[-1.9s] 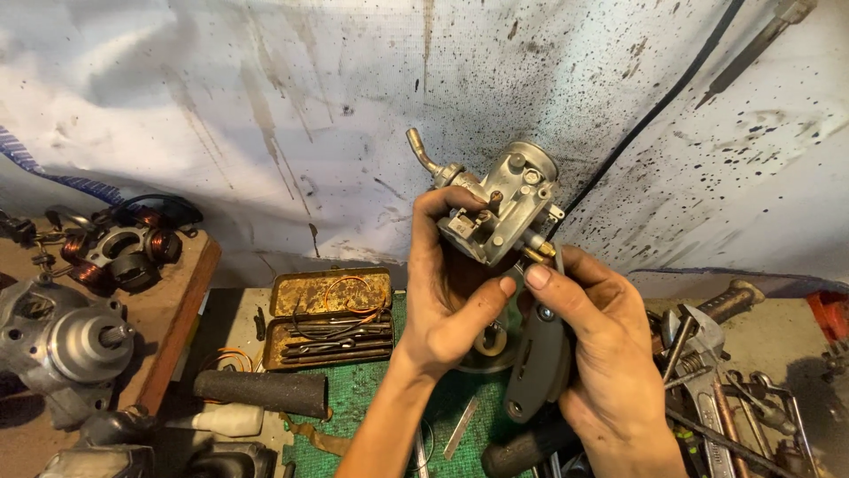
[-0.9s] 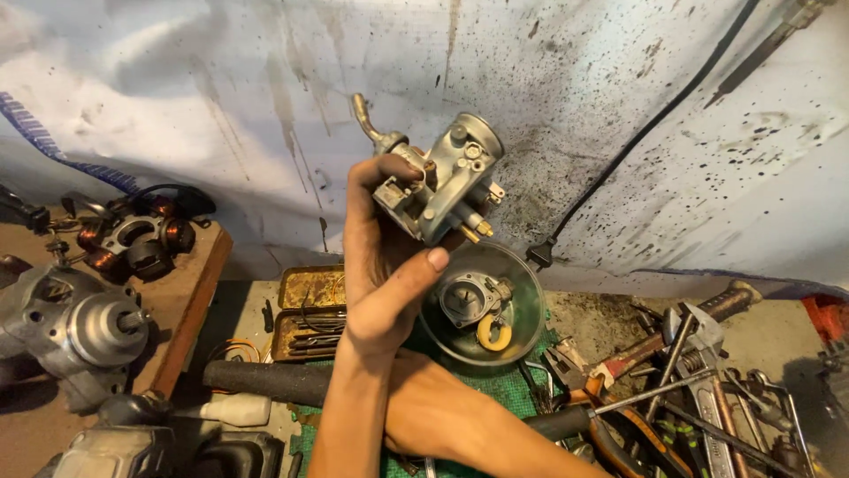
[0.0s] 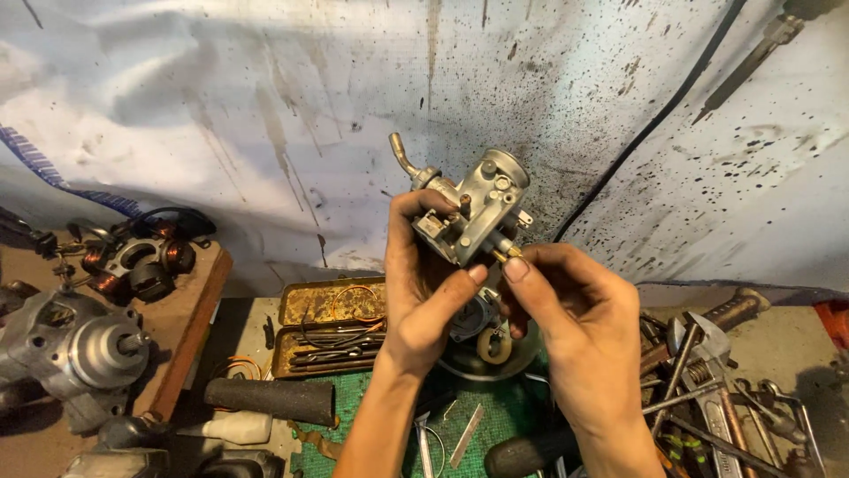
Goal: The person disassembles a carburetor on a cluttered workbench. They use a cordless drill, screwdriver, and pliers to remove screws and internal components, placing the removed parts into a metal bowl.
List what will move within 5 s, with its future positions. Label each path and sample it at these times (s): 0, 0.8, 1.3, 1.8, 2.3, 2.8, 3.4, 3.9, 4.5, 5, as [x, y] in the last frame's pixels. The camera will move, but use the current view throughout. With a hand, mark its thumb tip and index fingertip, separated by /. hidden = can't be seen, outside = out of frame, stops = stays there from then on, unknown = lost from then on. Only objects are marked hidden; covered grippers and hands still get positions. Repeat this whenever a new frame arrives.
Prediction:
gray metal carburetor body: [474, 212] [483, 210] [519, 242] [461, 273] [463, 272] [472, 278] stops
small brass jet: [513, 254] [533, 250] [596, 233] [485, 293] [479, 283] [490, 293] [491, 301] [494, 300] [497, 300] [496, 309]
left hand: [477, 276]/[446, 204] [449, 267]/[432, 208] [456, 233]/[473, 209] [413, 226]/[455, 209] [423, 232]/[455, 219] [429, 235]/[465, 224] [427, 234]/[465, 223] [427, 233]/[463, 223] [430, 232]/[465, 222] [424, 229]/[455, 219]
right hand: [517, 269]/[508, 265] [523, 264]/[518, 257] [595, 256]/[590, 237] [482, 303]/[502, 287] [476, 295]/[496, 281] [472, 301]/[507, 293] [476, 303]/[502, 296] [474, 302]/[502, 297] [476, 300]/[508, 293] [489, 306]/[513, 293]

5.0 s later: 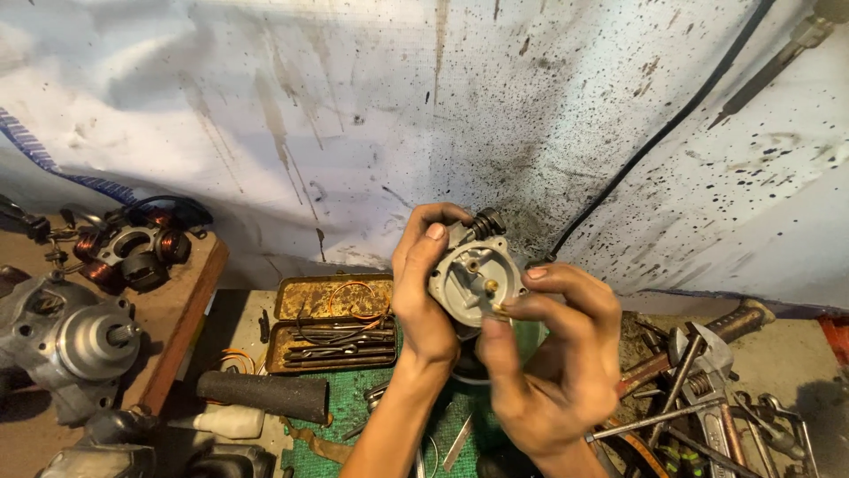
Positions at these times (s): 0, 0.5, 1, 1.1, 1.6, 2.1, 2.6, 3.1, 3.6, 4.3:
gray metal carburetor body: [475, 276] [436, 271] [443, 271] [443, 270] [448, 276] [460, 291] [474, 297] [445, 279] [438, 277] [448, 285]
small chrome socket: hidden hidden hidden hidden hidden hidden hidden [507, 286] [513, 296] [533, 273]
left hand: [430, 230]/[462, 220] [387, 222]/[425, 208] [393, 221]/[428, 212] [394, 221]/[429, 211] [401, 220]/[437, 213] [431, 228]/[473, 229] [443, 233]/[481, 236] [404, 217]/[434, 226] [397, 217]/[424, 223] [413, 222]/[439, 228]
right hand: [495, 312]/[520, 299] [508, 293]/[511, 272] [491, 296]/[495, 268] [491, 293]/[496, 268] [560, 312]/[563, 290] [489, 352]/[482, 350] [487, 351]/[476, 328] [514, 303]/[510, 279] [510, 313]/[521, 284] [549, 284]/[548, 252]

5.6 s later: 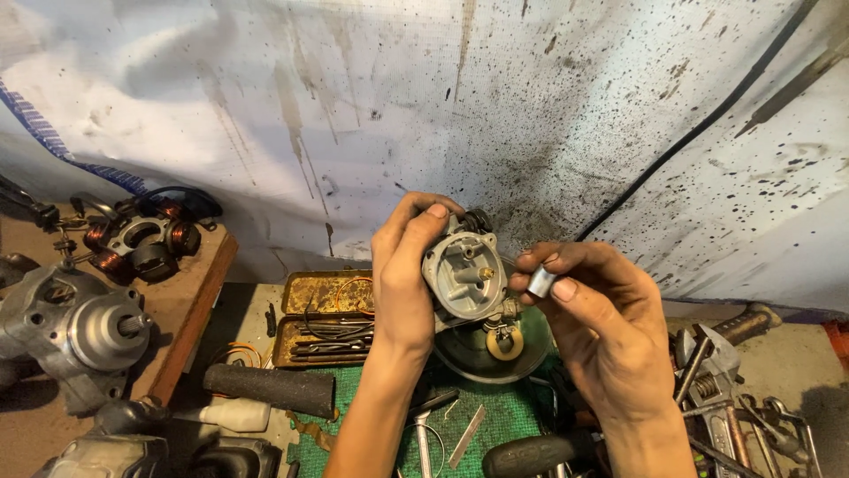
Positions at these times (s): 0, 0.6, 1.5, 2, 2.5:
gray metal carburetor body: [466, 275] [467, 275] [456, 261] [460, 262] [446, 268]
small chrome socket: [541, 281] [545, 278] [524, 279] [513, 285] hidden
left hand: [433, 210]/[458, 218] [435, 213]/[460, 220] [463, 220]/[449, 212] [472, 227]/[456, 216] [413, 208]/[430, 214]
right hand: [565, 284]/[554, 262] [566, 280]/[559, 260] [523, 299]/[551, 244] [514, 302]/[542, 246] [481, 342]/[476, 313]

